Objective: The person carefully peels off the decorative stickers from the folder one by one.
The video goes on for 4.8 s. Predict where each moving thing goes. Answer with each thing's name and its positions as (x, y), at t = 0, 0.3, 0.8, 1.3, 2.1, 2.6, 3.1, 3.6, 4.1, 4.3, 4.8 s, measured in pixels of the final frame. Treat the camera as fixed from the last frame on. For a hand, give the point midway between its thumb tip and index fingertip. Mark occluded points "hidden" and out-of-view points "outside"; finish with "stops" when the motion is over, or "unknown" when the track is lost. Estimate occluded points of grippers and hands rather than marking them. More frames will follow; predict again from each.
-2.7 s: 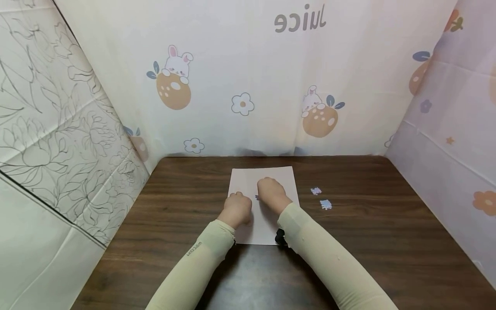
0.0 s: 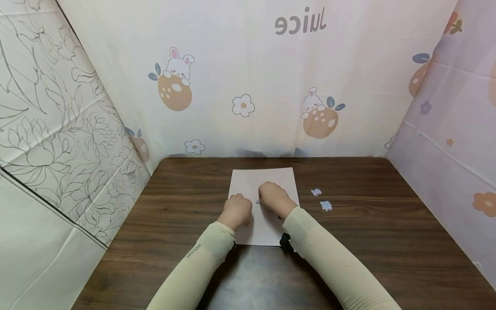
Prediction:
small pale blue cartoon sticker: (259, 202) (259, 203) (260, 204) (261, 205) (261, 206) (261, 206) (262, 206) (263, 208) (265, 209) stops
right hand: (269, 202) (270, 203) (271, 204) (272, 206) (273, 207) (274, 207) (275, 208) (275, 209) (276, 210) (278, 209) (281, 210)

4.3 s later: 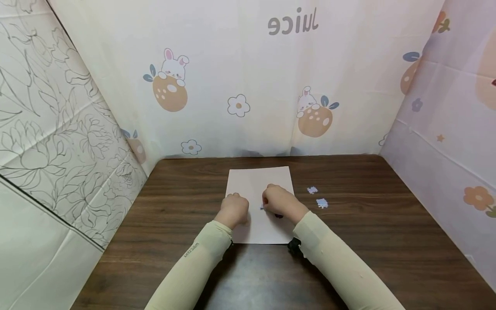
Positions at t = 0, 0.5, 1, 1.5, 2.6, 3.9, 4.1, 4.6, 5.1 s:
small pale blue cartoon sticker: (263, 208) (265, 208) (269, 207) (272, 207) (281, 208) (287, 210) (288, 211) (292, 211) (296, 212)
right hand: (274, 208) (278, 208) (281, 208) (284, 208) (291, 209) (299, 212) (300, 212) (304, 214) (308, 216)

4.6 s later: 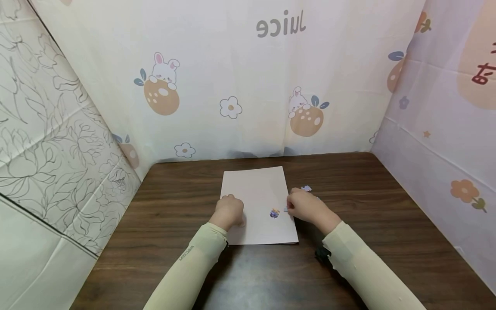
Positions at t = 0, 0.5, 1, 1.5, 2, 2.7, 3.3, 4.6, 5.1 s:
small pale blue cartoon sticker: (286, 210) (290, 211) (293, 213) (295, 216) (299, 220) (306, 223) (312, 221) (316, 217) (318, 219)
right hand: (298, 212) (301, 214) (305, 216) (308, 219) (312, 223) (318, 226) (324, 225) (329, 222) (330, 221)

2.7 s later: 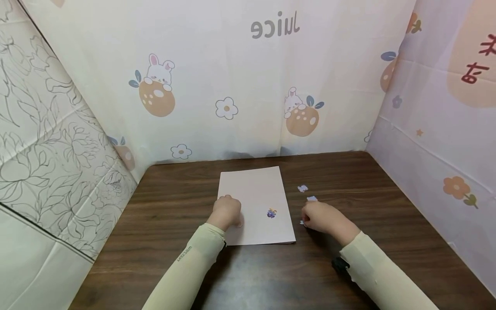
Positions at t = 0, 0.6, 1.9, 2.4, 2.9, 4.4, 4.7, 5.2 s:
small pale blue cartoon sticker: (302, 222) (308, 220) (313, 216) (314, 218) (314, 218) hidden hidden hidden
right hand: (315, 225) (320, 224) (325, 221) (327, 220) (325, 218) (299, 217) (294, 215) (288, 213)

